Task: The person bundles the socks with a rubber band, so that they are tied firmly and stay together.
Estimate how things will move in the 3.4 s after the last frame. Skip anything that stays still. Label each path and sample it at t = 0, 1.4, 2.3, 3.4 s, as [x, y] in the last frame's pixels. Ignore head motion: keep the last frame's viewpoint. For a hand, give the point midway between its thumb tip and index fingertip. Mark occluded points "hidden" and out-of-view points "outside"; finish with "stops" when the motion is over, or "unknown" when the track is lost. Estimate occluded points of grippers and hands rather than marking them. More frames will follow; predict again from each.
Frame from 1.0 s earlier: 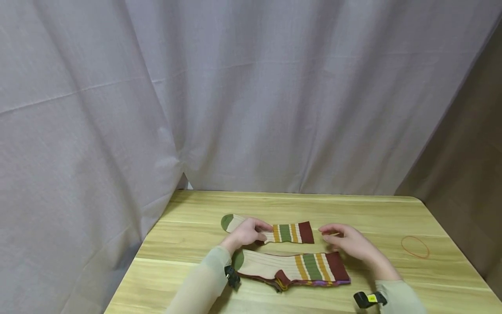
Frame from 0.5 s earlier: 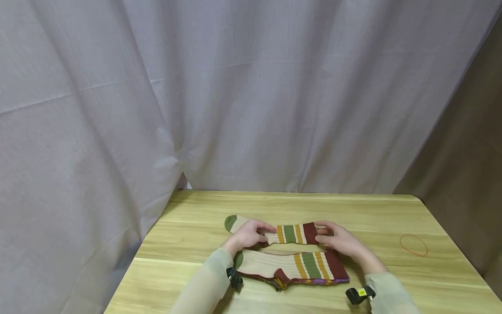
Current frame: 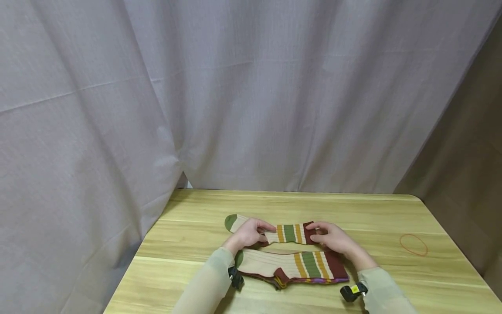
left hand: [280, 234] [235, 216] [239, 221] [239, 213]
right hand: [316, 231] [317, 234] [317, 234] [332, 217]

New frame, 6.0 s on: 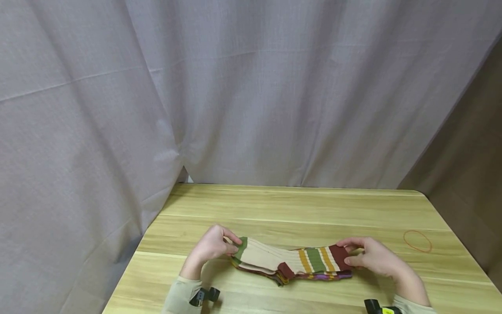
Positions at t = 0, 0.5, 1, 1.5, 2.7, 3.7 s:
cream striped sock with green toe: [292, 260] [292, 260] [292, 260] [291, 260] [281, 256] hidden
stack of colorful socks: [291, 276] [291, 276] [292, 267] [292, 264] [290, 259] hidden
left hand: [248, 247] [247, 252] [249, 243] [253, 228] [325, 260] unknown
right hand: [348, 252] [347, 246] [343, 253] [342, 245] [340, 235] unknown

